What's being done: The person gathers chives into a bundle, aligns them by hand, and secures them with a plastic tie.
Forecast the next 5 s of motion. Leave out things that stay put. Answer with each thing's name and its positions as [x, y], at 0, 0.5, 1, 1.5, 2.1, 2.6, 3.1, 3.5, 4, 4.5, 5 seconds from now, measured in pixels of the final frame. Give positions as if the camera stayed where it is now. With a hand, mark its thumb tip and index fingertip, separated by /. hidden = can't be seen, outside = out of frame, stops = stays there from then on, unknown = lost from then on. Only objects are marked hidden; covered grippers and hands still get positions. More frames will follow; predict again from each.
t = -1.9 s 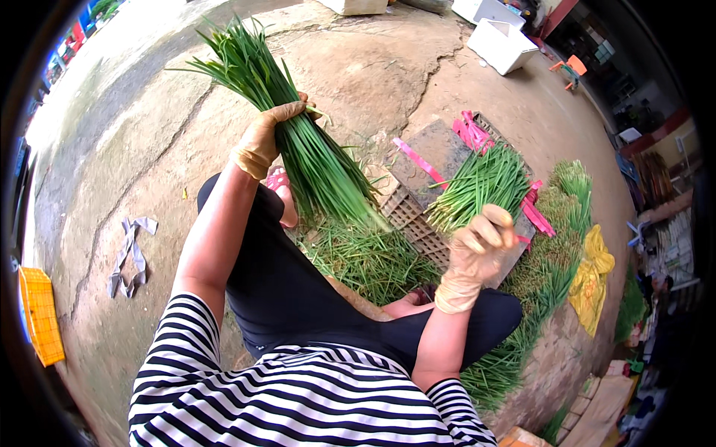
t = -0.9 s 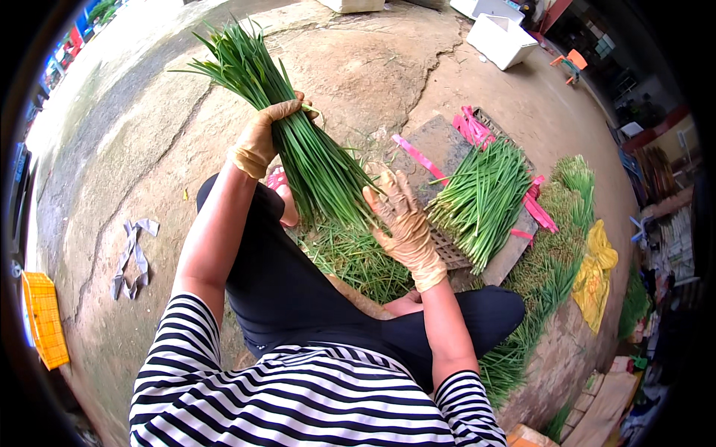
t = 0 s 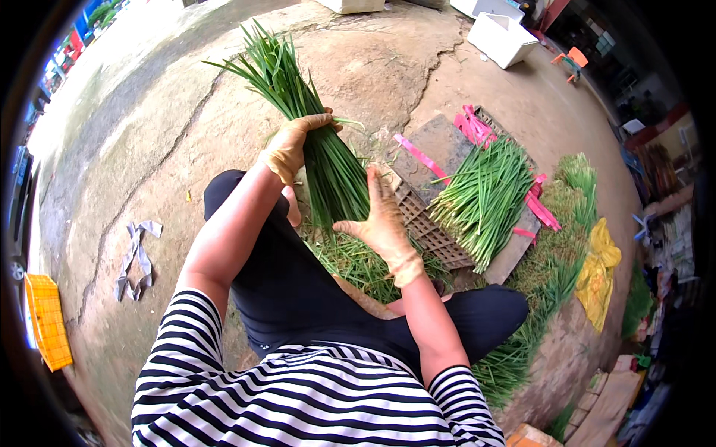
bunch of green chives: [315, 140] [318, 141] [310, 127] [312, 135] [297, 134] [300, 133] [296, 133] [288, 130] [292, 131] [297, 133] [304, 134]
left hand: [328, 115]/[331, 111] [322, 102]/[329, 107] [304, 91]/[315, 97] [304, 100]/[314, 105] [278, 94]/[285, 97] [277, 96]/[284, 98] [279, 95]/[287, 98] [262, 92]/[269, 92] [272, 95]/[279, 96] [276, 95]/[283, 96] [286, 97]/[293, 99]
right hand: [338, 224]/[375, 165] [390, 167]/[382, 158] [387, 184]/[381, 183] [380, 179]/[375, 174] [431, 213]/[423, 215] [370, 173]/[372, 160] [385, 181]/[379, 174] [427, 192]/[409, 189] [408, 190]/[396, 186] [385, 177]/[386, 173] [352, 181]/[351, 173]

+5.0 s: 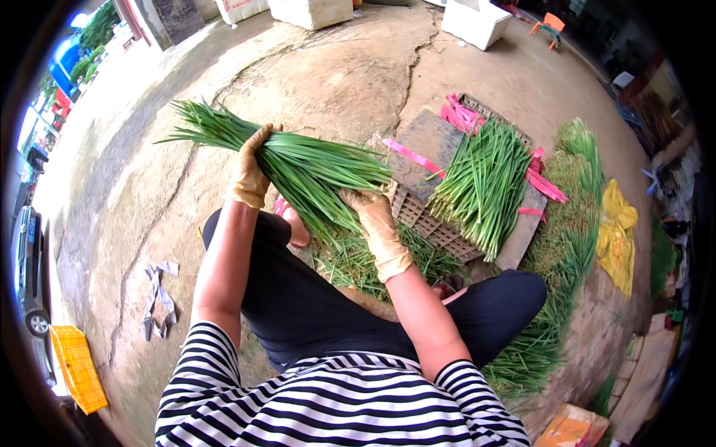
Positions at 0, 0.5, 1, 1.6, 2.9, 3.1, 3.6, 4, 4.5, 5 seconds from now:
bunch of green chives: [289, 158] [288, 158] [284, 157] [274, 151] [302, 138] [327, 163] [315, 164] stops
left hand: [265, 127]/[272, 126] [269, 130]/[276, 128] [251, 126]/[256, 122] [244, 125]/[255, 123] [325, 136]/[328, 140] [345, 143]/[348, 145] [315, 129]/[323, 133] [299, 126]/[309, 131] [295, 125]/[305, 130] [302, 127]/[310, 132]
right hand: [342, 193]/[341, 186] [337, 199]/[344, 190] [361, 214]/[356, 196] [333, 206]/[344, 218] [332, 202]/[349, 154] [345, 208]/[341, 178] [374, 185]/[382, 169] [401, 211]/[403, 213] [366, 227]/[370, 223] [373, 206]/[366, 200]

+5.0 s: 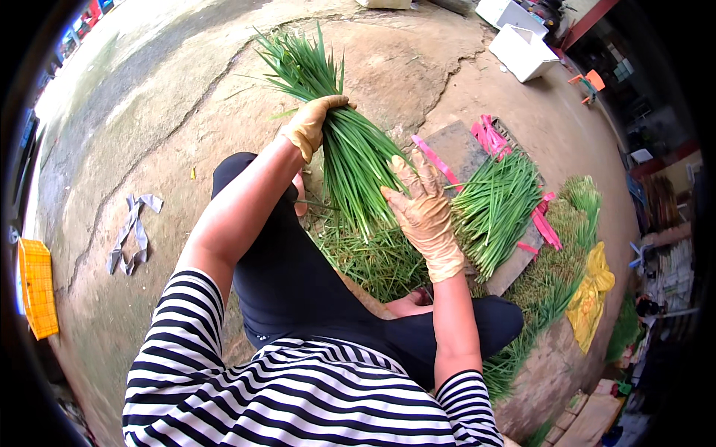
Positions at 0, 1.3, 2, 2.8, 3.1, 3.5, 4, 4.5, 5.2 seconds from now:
bunch of green chives: [345, 134] [340, 135] [340, 134] [347, 136] [334, 122] [339, 122] [321, 106] [307, 95] [306, 94]
left hand: [347, 98]/[353, 105] [342, 95]/[350, 104] [347, 99]/[351, 105] [357, 101]/[365, 109] [337, 88]/[346, 95] [340, 90]/[346, 97] [302, 74]/[312, 76] [280, 70]/[290, 68] [275, 70]/[284, 69]
right hand: [397, 200]/[393, 191] [403, 231]/[413, 219] [398, 237]/[409, 240] [399, 187]/[395, 163] [412, 178]/[418, 182] [418, 171]/[404, 184] [362, 186]/[350, 186] [403, 184]/[399, 178] [415, 168]/[407, 163]

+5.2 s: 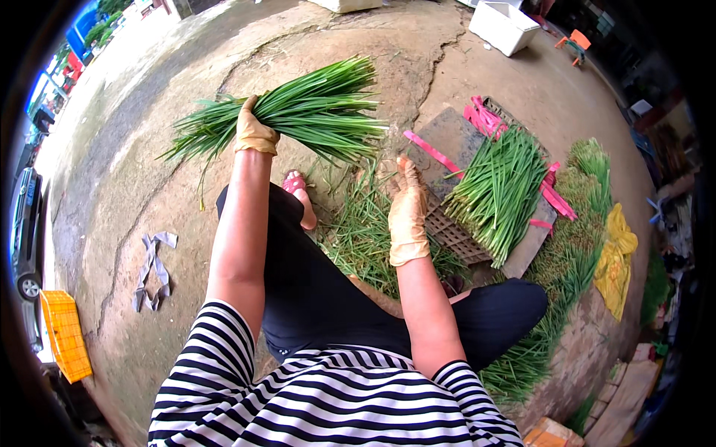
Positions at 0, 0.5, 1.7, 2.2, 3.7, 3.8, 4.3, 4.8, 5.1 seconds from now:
bunch of green chives: [289, 112] [292, 112] [292, 114] [290, 115] [298, 128] [304, 126] [368, 178] [372, 168] [369, 170]
left hand: [254, 95]/[262, 92] [258, 97]/[270, 91] [259, 95]/[270, 91] [259, 98]/[270, 92] [299, 101]/[307, 104] [304, 103]/[312, 107] [394, 146]/[391, 153] [352, 222]/[346, 206] [372, 231]/[371, 223]
right hand: [405, 162]/[398, 159] [367, 156]/[366, 148] [392, 174]/[380, 175] [336, 169]/[330, 178] [363, 147]/[363, 154] [411, 146]/[393, 149] [386, 187]/[360, 186] [377, 162]/[360, 168] [362, 168]/[361, 168]

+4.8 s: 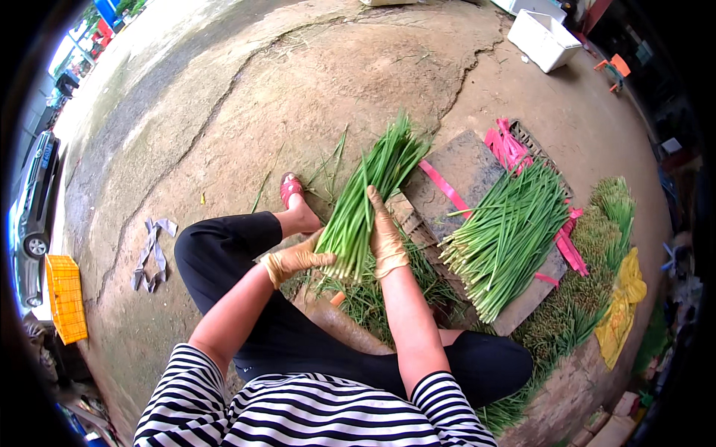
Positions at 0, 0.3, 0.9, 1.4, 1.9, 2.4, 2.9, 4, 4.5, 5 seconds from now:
bunch of green chives: [369, 196] [366, 196] [355, 184] [353, 165] [354, 163] [352, 162] [352, 160] [353, 166] [329, 162] [317, 165]
leafy weed sprig: hidden hidden hidden hidden hidden hidden hidden [387, 115] [381, 119] [378, 231]
left hand: [335, 257]/[337, 230] [357, 267]/[361, 253] [350, 281]/[363, 260] [355, 272]/[357, 260] [356, 266]/[356, 260] [353, 264]/[353, 259] [351, 265]/[353, 256] [350, 261]/[351, 252] [340, 243]/[337, 237] [337, 237]/[336, 232]
right hand: [374, 190]/[358, 191] [359, 193]/[360, 191] [386, 204]/[364, 196] [386, 163]/[391, 153] [374, 172]/[379, 172] [422, 154]/[414, 157] [414, 159]/[403, 162] [394, 148]/[390, 149] [461, 70]/[448, 75] [368, 247]/[372, 228]

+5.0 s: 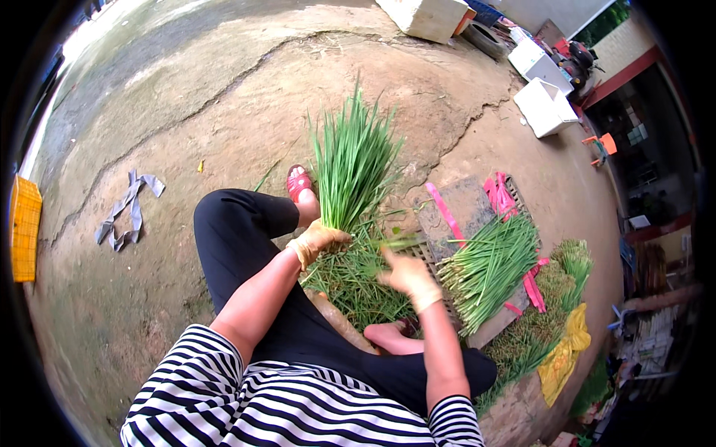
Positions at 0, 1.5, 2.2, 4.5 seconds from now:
bunch of green chives: [348, 168] [393, 219] [370, 195] [325, 151]
left hand: [350, 237]/[348, 233] [362, 283]/[365, 264] [375, 214]/[375, 206] [313, 84]/[324, 76]
right hand: [386, 251]/[388, 236] [385, 236]/[373, 214] [354, 227]/[358, 216] [381, 254]/[366, 234]

